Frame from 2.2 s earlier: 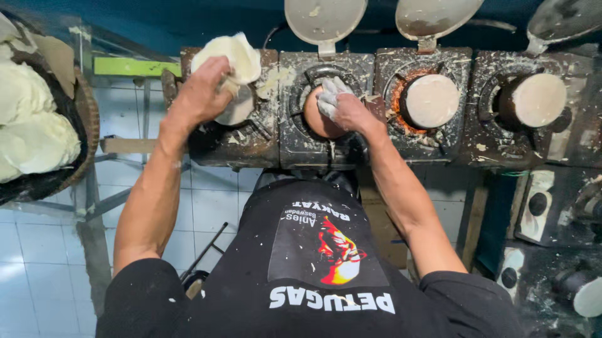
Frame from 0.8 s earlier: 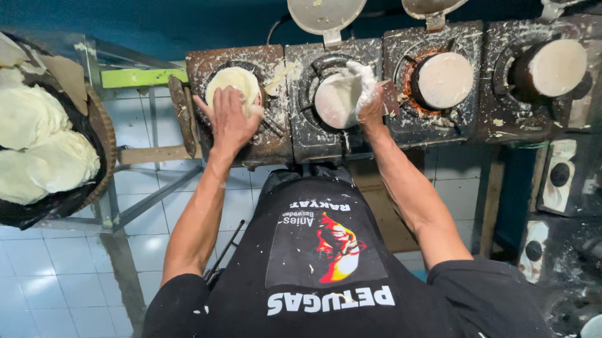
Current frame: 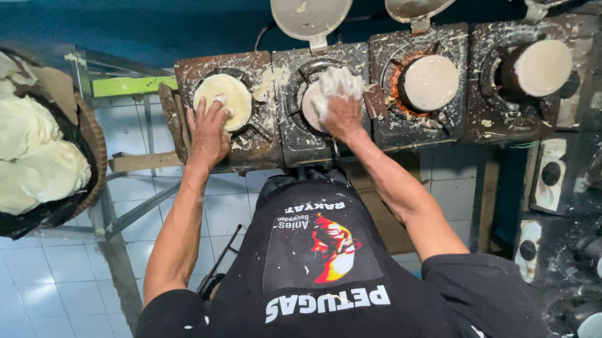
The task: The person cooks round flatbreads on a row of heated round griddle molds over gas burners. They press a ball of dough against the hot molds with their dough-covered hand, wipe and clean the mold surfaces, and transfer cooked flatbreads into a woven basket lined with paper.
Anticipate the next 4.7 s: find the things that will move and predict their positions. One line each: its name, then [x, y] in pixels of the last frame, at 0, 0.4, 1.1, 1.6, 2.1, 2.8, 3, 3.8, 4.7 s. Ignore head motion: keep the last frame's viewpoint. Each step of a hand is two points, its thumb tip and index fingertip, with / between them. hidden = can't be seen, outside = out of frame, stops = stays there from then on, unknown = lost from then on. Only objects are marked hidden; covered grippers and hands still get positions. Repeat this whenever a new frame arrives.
ball of white dough: [337, 87] [382, 68] [355, 105] [281, 122] [253, 125] [265, 115] [235, 96] [250, 96] [265, 105]
stack of thin round flatbreads: [223, 101] [221, 98] [217, 97] [73, 127] [66, 163] [51, 170] stops
left hand: [222, 133]/[228, 111] [247, 119]/[232, 102] [224, 110]/[218, 102] [38, 147]/[46, 130] [38, 185]/[18, 181] [92, 169]/[57, 164] [108, 161]/[84, 149] [179, 121]/[204, 111] [170, 131]/[192, 121]
right hand: [322, 87]/[331, 77] [398, 43]/[366, 55] [364, 90]/[346, 86] [293, 97]/[271, 101] [258, 102]/[242, 103] [262, 106]/[255, 98] [232, 106]/[227, 98] [223, 106]/[230, 97] [279, 87]/[269, 78]

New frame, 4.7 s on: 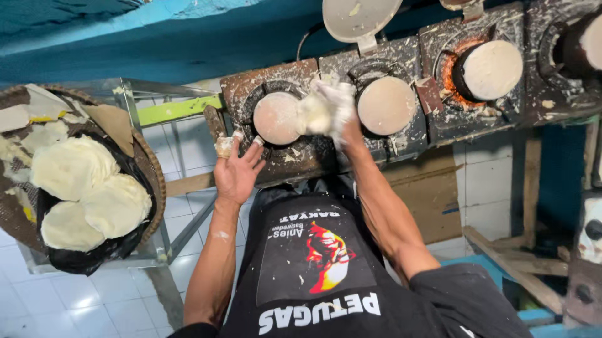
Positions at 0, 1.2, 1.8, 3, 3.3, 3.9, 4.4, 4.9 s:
ball of white dough: [320, 113] [546, 325] hidden outside outside outside outside outside
left hand: [224, 150]/[238, 136] [475, 228]/[480, 218] [556, 306]/[554, 298] outside outside outside outside outside
right hand: [336, 93]/[321, 84] outside/[565, 305] outside outside outside outside outside outside

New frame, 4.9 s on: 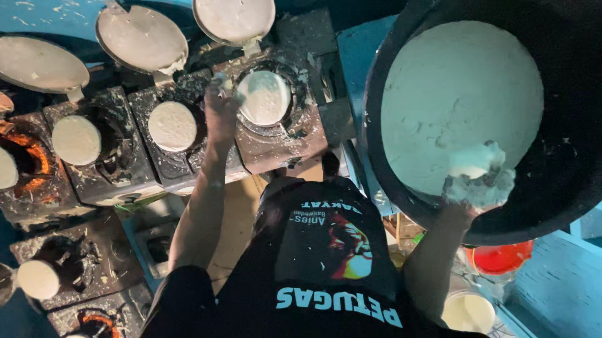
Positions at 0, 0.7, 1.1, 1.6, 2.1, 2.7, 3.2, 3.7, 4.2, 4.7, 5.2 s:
ball of white dough: [475, 167] [360, 152] [268, 87] [262, 91] [257, 96] [240, 97] [258, 80] [269, 100] [154, 116] [181, 125] [162, 128]
stack of thin round flatbreads: [262, 98] [244, 59] [156, 115] [167, 125] [174, 122] [169, 122] [169, 123] [144, 114] [66, 134] [61, 140] [69, 139]
left hand: [236, 97]/[231, 80] [224, 72]/[226, 55] [167, 125]/[166, 113] [180, 145]/[176, 133] [203, 145]/[184, 125] [193, 138]/[181, 127] [203, 143]/[179, 122] [146, 126]/[137, 115] [85, 149]/[77, 137] [81, 163]/[74, 145] [109, 156]/[84, 136]
right hand: [503, 176]/[487, 161] [376, 154]/[363, 140] [260, 99]/[266, 83] [247, 117]/[248, 97] [235, 131]/[230, 110] [227, 112]/[223, 88] [256, 66]/[253, 65] [267, 89]/[254, 89] [145, 142]/[142, 126] [173, 155]/[172, 143] [154, 154]/[154, 142]

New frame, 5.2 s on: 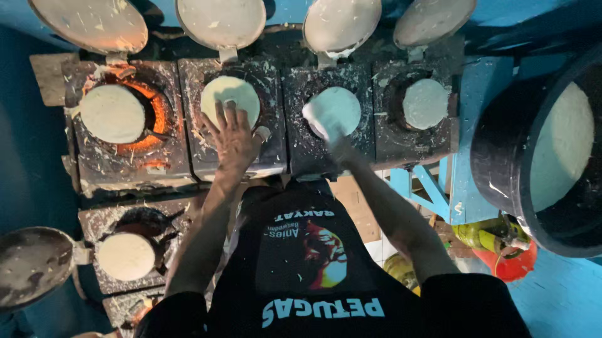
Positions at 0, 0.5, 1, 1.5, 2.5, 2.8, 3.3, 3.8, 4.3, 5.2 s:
ball of white dough: [332, 113] [352, 102] [389, 82] [391, 97] [369, 124] [381, 130] [295, 94] [215, 108] [236, 90] [227, 89]
stack of thin round flatbreads: [230, 103] [270, 91] [297, 91] [306, 85] [308, 76] [299, 81] [28, 285] outside [30, 313] outside
left hand: [260, 130]/[242, 103] [252, 123]/[241, 102] [264, 107]/[240, 93] [261, 109]/[226, 88] [259, 99]/[227, 84] [250, 99]/[217, 82] [66, 216]/[53, 213] [139, 265]/[122, 260] [157, 267]/[134, 258] [134, 170]/[113, 152]
right hand: [312, 137]/[314, 125] [328, 111]/[332, 98] [395, 75]/[383, 69] [412, 75]/[381, 79] [373, 115]/[351, 109] [384, 119]/[362, 119] [292, 82]/[277, 91] [207, 126]/[191, 111] [234, 105]/[222, 84] [213, 106]/[213, 80]

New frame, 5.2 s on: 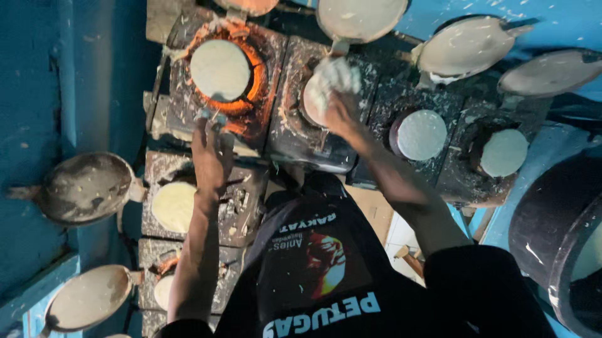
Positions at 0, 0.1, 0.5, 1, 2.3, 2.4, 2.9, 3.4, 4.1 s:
ball of white dough: [332, 83] [325, 94] [364, 81] [346, 94] [201, 61] [205, 67] [201, 68] [172, 101] [225, 149]
stack of thin round flatbreads: [175, 207] [175, 207] [175, 207] hidden [136, 229] [140, 228] [149, 219] [151, 219] [75, 304]
thin round flatbread: [220, 69] [220, 69] [220, 69] [212, 54] hidden hidden hidden hidden hidden
left hand: [229, 134]/[218, 111] [232, 116]/[222, 85] [238, 97]/[232, 63] [192, 45]/[192, 34] [204, 217]/[188, 204] [206, 217]/[189, 202] [210, 214]/[185, 208] [203, 224]/[182, 209] [120, 276]/[110, 272]
right hand: [314, 95]/[320, 70] [323, 97]/[323, 72] [393, 54]/[381, 44] [361, 68]/[335, 75] [192, 66]/[162, 35] [196, 92]/[175, 74] [188, 67]/[174, 45] [161, 100]/[157, 80] [200, 128]/[197, 141]

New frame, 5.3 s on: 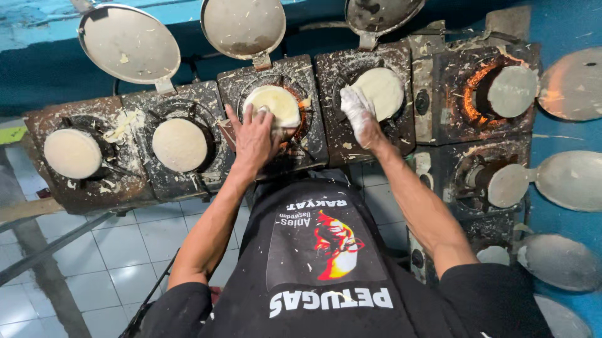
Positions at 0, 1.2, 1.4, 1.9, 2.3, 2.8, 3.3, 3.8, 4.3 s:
ball of white dough: [374, 95] [420, 83] [442, 85] [370, 113] [268, 96] [275, 110] [266, 115] [279, 102] [270, 118]
stack of thin round flatbreads: [272, 108] [270, 112] [270, 114] [240, 89] [172, 141] [180, 142] [176, 138] stops
left hand: [276, 132]/[269, 117] [273, 145]/[269, 119] [275, 150]/[269, 122] [233, 107]/[223, 94] [181, 155]/[173, 137] [210, 172]/[190, 154] [204, 158]/[191, 147] stops
right hand: [352, 107]/[350, 80] [460, 48]/[425, 48] [493, 59]/[445, 55] [392, 95]/[369, 84] [257, 109]/[250, 96] [260, 104]/[268, 73] [274, 111]/[250, 98] [268, 96]/[266, 76] [248, 149]/[240, 133]

